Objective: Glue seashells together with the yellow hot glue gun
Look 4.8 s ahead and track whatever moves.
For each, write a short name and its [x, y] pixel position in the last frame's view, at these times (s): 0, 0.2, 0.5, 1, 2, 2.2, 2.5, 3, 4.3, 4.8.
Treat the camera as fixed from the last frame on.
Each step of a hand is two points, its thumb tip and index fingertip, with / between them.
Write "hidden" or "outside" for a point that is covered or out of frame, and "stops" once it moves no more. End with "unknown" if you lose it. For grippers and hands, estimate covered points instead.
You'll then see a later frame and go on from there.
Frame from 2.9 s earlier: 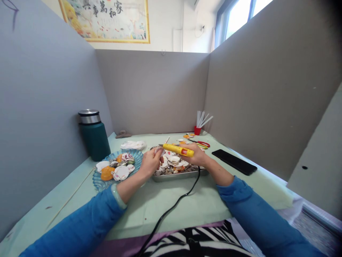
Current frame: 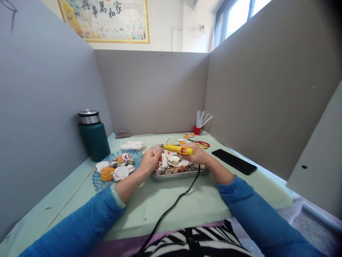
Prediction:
yellow hot glue gun: [179, 149] [179, 149] [179, 149] [178, 151] [179, 150] [181, 144] [178, 151] [172, 162] stops
round white shell piece: hidden hidden hidden hidden [159, 151] [156, 150] [155, 149] [160, 152] [167, 158] [167, 158]
right hand: [183, 156]/[182, 157] [184, 156]/[182, 157] [184, 156]/[183, 157] [182, 158]/[179, 158] [183, 157]/[182, 158] [183, 153]/[180, 152] [179, 158]/[179, 154] [177, 159]/[176, 156] [174, 155]/[176, 160] [174, 155]/[179, 161]

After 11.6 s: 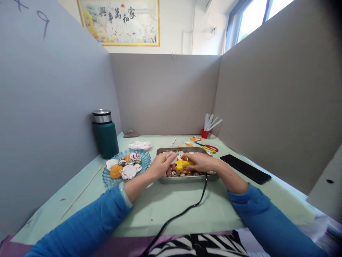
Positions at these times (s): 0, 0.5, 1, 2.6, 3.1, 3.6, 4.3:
yellow hot glue gun: [183, 165] [194, 140] [186, 153] [187, 153] [188, 153] [188, 154] [184, 155]
round white shell piece: [173, 158] [169, 155] [167, 153] stops
left hand: [177, 155]/[174, 167] [175, 153]/[175, 162] [173, 152]/[173, 159] [170, 149]/[171, 159] [170, 149]/[171, 159] [172, 151]/[171, 160] [170, 149]/[172, 156]
right hand: [186, 170]/[183, 160] [190, 150]/[187, 146] [187, 161]/[187, 161] [189, 161]/[187, 160] [189, 161]/[186, 160] [190, 162]/[187, 161] [187, 161]/[185, 158]

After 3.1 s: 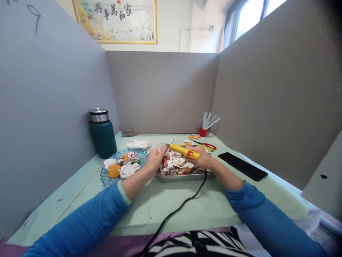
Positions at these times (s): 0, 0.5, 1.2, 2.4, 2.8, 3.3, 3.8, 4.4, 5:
yellow hot glue gun: [185, 151] [186, 152] [182, 153] [180, 165] stops
round white shell piece: [163, 150] [164, 151] [163, 151] [172, 157] [173, 159] stops
left hand: [168, 147]/[169, 157] [170, 149]/[169, 158] [168, 147]/[169, 154] [177, 157]/[173, 168] [178, 157]/[173, 169] [177, 157]/[173, 170] [178, 160]/[174, 170] [179, 161]/[175, 169] [179, 162]/[180, 166]
right hand: [187, 159]/[184, 158] [187, 160]/[185, 159] [185, 159]/[183, 157] [179, 155]/[181, 161] [179, 157]/[181, 163] stops

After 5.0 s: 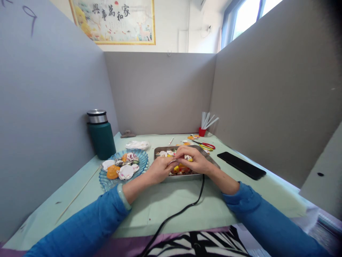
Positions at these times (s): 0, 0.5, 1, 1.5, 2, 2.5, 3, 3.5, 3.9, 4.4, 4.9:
round white shell piece: [173, 160] [172, 159] [172, 161] [172, 162] [173, 162] [173, 162] [173, 162] [175, 164] [177, 167] stops
left hand: [178, 163]/[179, 166] [176, 157]/[172, 169] [176, 156]/[172, 170] [175, 155]/[173, 170] [175, 156]/[173, 170] [175, 155]/[174, 166] [175, 154]/[175, 162] [176, 156]/[174, 163] [177, 159]/[172, 169] stops
right hand: [179, 159]/[177, 161] [177, 158]/[176, 156] [178, 158]/[178, 159] [177, 159]/[177, 159] [178, 158]/[178, 159] [178, 159]/[179, 161] [178, 161]/[180, 163] [179, 159]/[181, 161] [180, 160]/[182, 163] [179, 161]/[184, 167] [179, 160]/[185, 165]

